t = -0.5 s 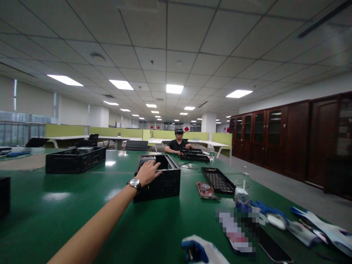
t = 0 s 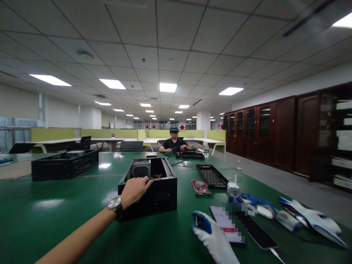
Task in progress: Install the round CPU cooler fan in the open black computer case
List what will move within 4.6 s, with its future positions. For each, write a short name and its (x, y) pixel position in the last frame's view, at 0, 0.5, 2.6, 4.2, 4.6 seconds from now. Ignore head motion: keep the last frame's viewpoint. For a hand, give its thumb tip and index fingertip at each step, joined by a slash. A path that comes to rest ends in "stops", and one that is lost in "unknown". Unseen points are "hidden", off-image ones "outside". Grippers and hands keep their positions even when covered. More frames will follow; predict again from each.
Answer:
open black computer case: (150, 187) hidden outside hidden hidden
small square CPU chip: (196, 221) (204, 210) (188, 204) hidden hidden
right hand: (195, 226)/(194, 212) (200, 226)/(197, 202) (192, 209)/(188, 201) unknown

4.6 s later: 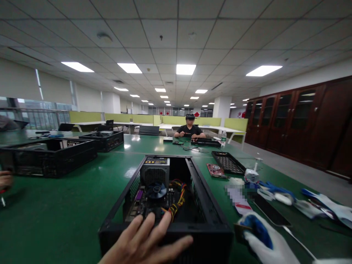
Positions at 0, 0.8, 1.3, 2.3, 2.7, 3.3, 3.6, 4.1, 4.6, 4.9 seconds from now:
open black computer case: hidden (173, 159) (173, 159) (173, 159) (173, 159) (173, 159) (173, 159) (173, 159) (174, 159) (172, 169)
small square CPU chip: hidden (189, 225) (188, 219) (187, 219) (187, 220) (187, 221) (188, 221) (186, 221) (199, 204) (217, 189)

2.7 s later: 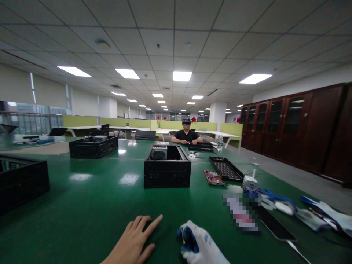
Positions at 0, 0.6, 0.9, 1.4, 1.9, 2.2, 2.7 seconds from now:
open black computer case: (168, 166) (168, 166) (168, 166) (168, 166) (169, 166) (167, 178) (160, 227)
small square CPU chip: (183, 237) (183, 238) (184, 237) (182, 238) (196, 218) (215, 200) (230, 189)
left hand: (151, 243)/(162, 219) (151, 243)/(161, 221) (153, 244)/(162, 223) (156, 219)/(165, 206) (172, 166)/(169, 162) (171, 176)/(165, 177) outside/(159, 253)
right hand: (186, 255)/(184, 225) (186, 257)/(185, 224) (186, 256)/(185, 224) (186, 256)/(183, 227) (199, 229)/(194, 214) (213, 202)/(214, 197) (227, 194)/(230, 187)

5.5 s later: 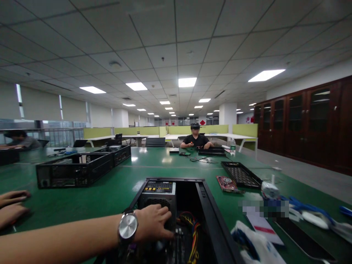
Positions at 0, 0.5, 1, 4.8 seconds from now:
open black computer case: (171, 224) (170, 225) (170, 227) (169, 233)

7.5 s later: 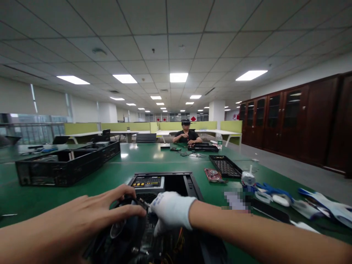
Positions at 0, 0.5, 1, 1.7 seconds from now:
round CPU cooler fan: (121, 229) (116, 226) (110, 223) (145, 229)
right hand: (150, 235)/(155, 222) (141, 246)/(135, 244) (133, 225)/(133, 222) (221, 193)/(219, 193)

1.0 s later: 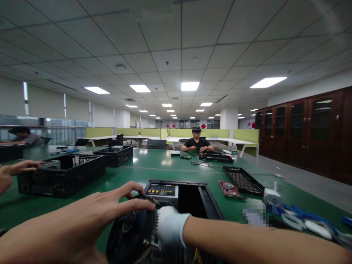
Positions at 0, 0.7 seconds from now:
round CPU cooler fan: (131, 229) (160, 241)
left hand: (97, 254)/(142, 206) (154, 250)/(175, 233)
right hand: (147, 235)/(148, 231) (242, 211)/(239, 210)

